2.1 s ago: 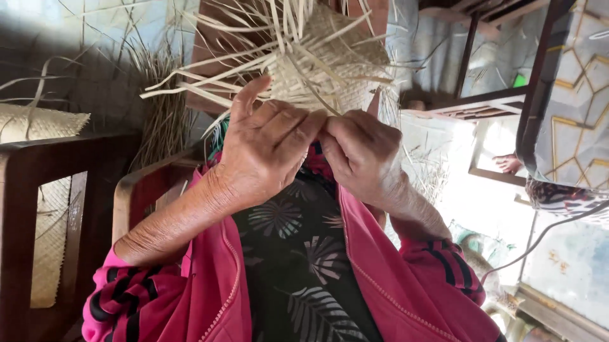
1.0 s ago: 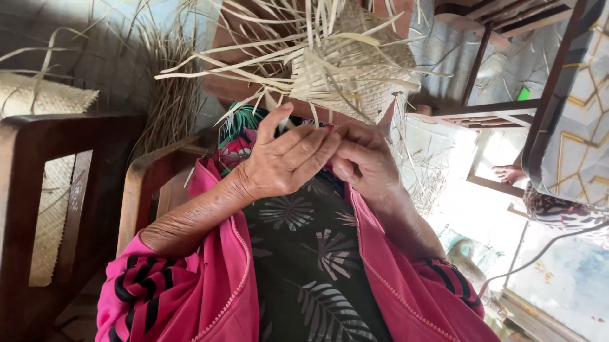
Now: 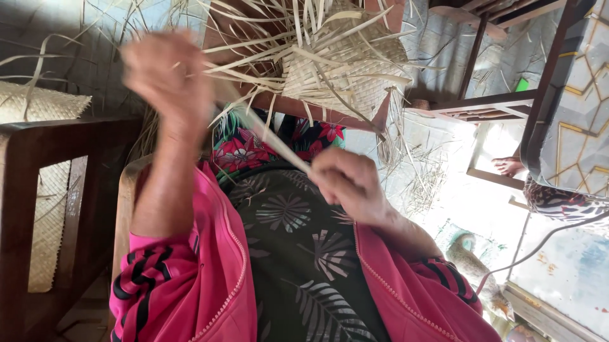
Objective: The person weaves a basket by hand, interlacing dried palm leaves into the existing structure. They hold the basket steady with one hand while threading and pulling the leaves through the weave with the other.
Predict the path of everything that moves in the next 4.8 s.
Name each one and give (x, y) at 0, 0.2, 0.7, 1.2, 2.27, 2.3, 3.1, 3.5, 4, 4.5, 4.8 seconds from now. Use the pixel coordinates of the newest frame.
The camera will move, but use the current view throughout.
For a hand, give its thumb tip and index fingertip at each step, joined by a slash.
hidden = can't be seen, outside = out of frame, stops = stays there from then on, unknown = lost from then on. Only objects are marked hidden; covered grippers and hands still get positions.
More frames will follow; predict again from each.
single dried palm leaf strip: (249, 119) (249, 92) (225, 105) (222, 103) (261, 186) (261, 188) (183, 94) (110, 7) outside (251, 107) outside
left hand: (186, 41)/(196, 38) (231, 92)/(226, 96) (270, 102)/(264, 114) (267, 101)/(264, 119) (304, 128)/(309, 126) (304, 130)/(309, 128) (241, 88)/(246, 63) (247, 44)/(247, 52) (247, 39)/(241, 32) (310, 47)/(310, 47) (307, 44)/(305, 42)
right hand: (318, 166)/(315, 174) (318, 149)/(314, 153) (316, 149)/(316, 154) (308, 145)/(307, 148) (326, 134)/(317, 126) (324, 135)/(319, 130) (419, 116)/(415, 111) (343, 55)/(337, 43) (298, 102)/(289, 92) (298, 116)/(288, 111) (296, 117)/(294, 115)

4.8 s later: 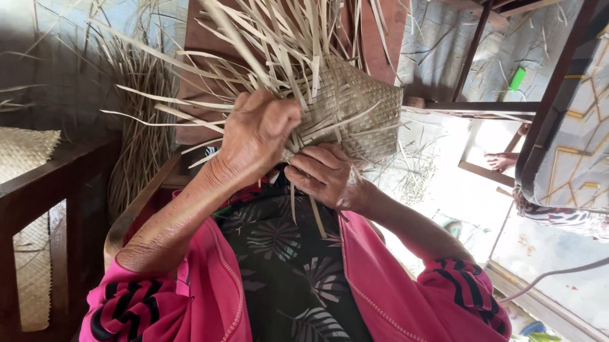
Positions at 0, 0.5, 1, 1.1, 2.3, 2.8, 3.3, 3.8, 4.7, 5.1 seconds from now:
single dried palm leaf strip: (233, 38) (192, 193) (172, 88) (187, 119) hidden hidden hidden hidden hidden hidden
left hand: (298, 110)/(296, 111) (287, 107)/(282, 106) (290, 109)/(284, 106) (293, 111)/(287, 108) (300, 128)/(296, 120) (307, 134)/(301, 128) (304, 139)/(299, 134) (311, 145)/(306, 138) (314, 146)/(311, 137) (320, 148)/(316, 139)
right hand: (288, 171)/(285, 171) (307, 122)/(315, 104) (310, 130)/(312, 133) (309, 132)/(309, 137) (311, 146)/(308, 147) (313, 148)/(307, 148) (317, 151)/(314, 152) (318, 155)/(318, 157) (322, 161)/(325, 166) (332, 162)/(332, 162)

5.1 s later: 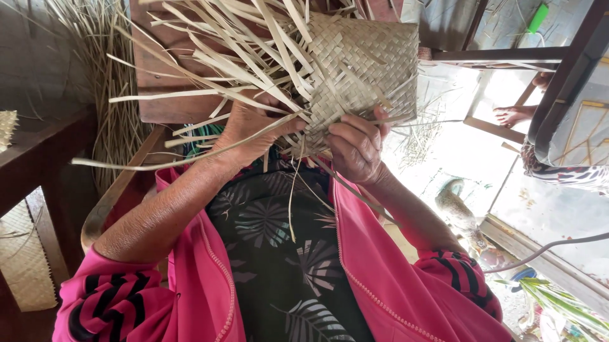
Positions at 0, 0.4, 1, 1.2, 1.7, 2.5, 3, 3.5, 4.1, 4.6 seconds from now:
partly woven palm leaf basket: (346, 76) (344, 71) (349, 67) (349, 62) (339, 74) (318, 85) (321, 83) (326, 79) (322, 83) (328, 86)
left hand: (311, 121)/(307, 111) (313, 123)/(310, 113) (309, 122)/(305, 106) (268, 142)/(253, 130) (270, 116)/(264, 150) (279, 122)/(273, 126) (280, 129)/(284, 121) (285, 125)/(284, 121) (277, 120)/(275, 132) (286, 121)/(287, 119)
right hand: (326, 138)/(327, 137) (319, 144)/(323, 140) (326, 143)/(329, 134) (399, 116)/(410, 99) (415, 99)/(420, 66) (386, 139)/(401, 126) (288, 122)/(293, 122) (299, 109)/(295, 117) (284, 126)/(287, 132) (288, 138)/(286, 142)

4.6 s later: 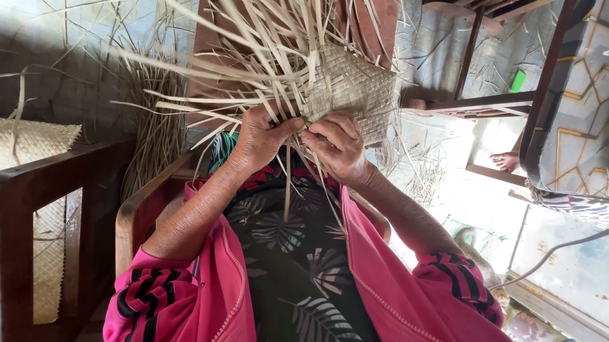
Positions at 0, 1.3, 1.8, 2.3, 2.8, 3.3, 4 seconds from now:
left hand: (301, 121)/(302, 119) (300, 122)/(286, 113) (298, 112)/(276, 125) (291, 128)/(283, 122) (282, 137)/(282, 143) (294, 139)/(294, 139) (287, 135)/(292, 134)
right hand: (302, 133)/(300, 135) (300, 130)/(295, 130) (315, 118)/(325, 94) (322, 112)/(335, 91) (326, 109)/(335, 89) (313, 134)/(303, 127) (288, 141)/(295, 140)

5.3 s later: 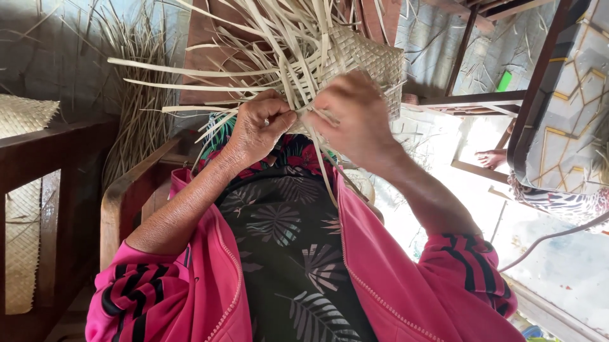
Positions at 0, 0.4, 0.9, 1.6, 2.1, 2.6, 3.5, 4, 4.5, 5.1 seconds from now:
left hand: (295, 113)/(291, 124) (297, 116)/(291, 123) (292, 113)/(289, 118) (294, 113)/(299, 113) (297, 114)/(298, 114) (296, 119)/(294, 117) (303, 119)/(306, 120) (309, 118)/(308, 118) (311, 121)/(309, 117) (302, 120)/(308, 111)
right hand: (310, 104)/(324, 106) (312, 112)/(318, 105) (297, 112)/(293, 109) (297, 108)/(299, 108) (303, 116)/(300, 119) (295, 97)/(292, 93) (304, 109)/(300, 101) (313, 118)/(308, 118) (307, 107)/(302, 108) (304, 109)/(301, 106)

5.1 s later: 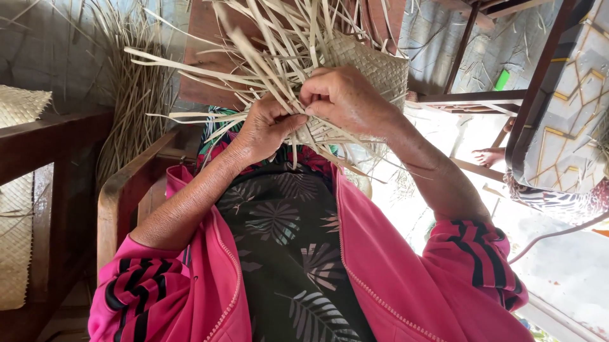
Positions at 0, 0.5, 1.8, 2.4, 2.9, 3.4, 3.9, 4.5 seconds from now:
partly woven palm leaf basket: (347, 79) (347, 78) (348, 84) (348, 82) (341, 82) (341, 87) (342, 90) (344, 95)
left hand: (304, 117)/(309, 108) (306, 108)/(306, 118) (314, 120)/(317, 117) (312, 117)/(316, 114) (301, 117)/(308, 115) (301, 114)/(307, 117) (305, 117)/(296, 133) (310, 114)/(306, 111)
right hand: (306, 106)/(303, 103) (309, 122)/(306, 122) (315, 116)/(322, 119) (320, 113)/(318, 112) (316, 101)/(306, 103) (309, 112)/(310, 107) (316, 137)/(317, 138) (320, 138)/(317, 142)

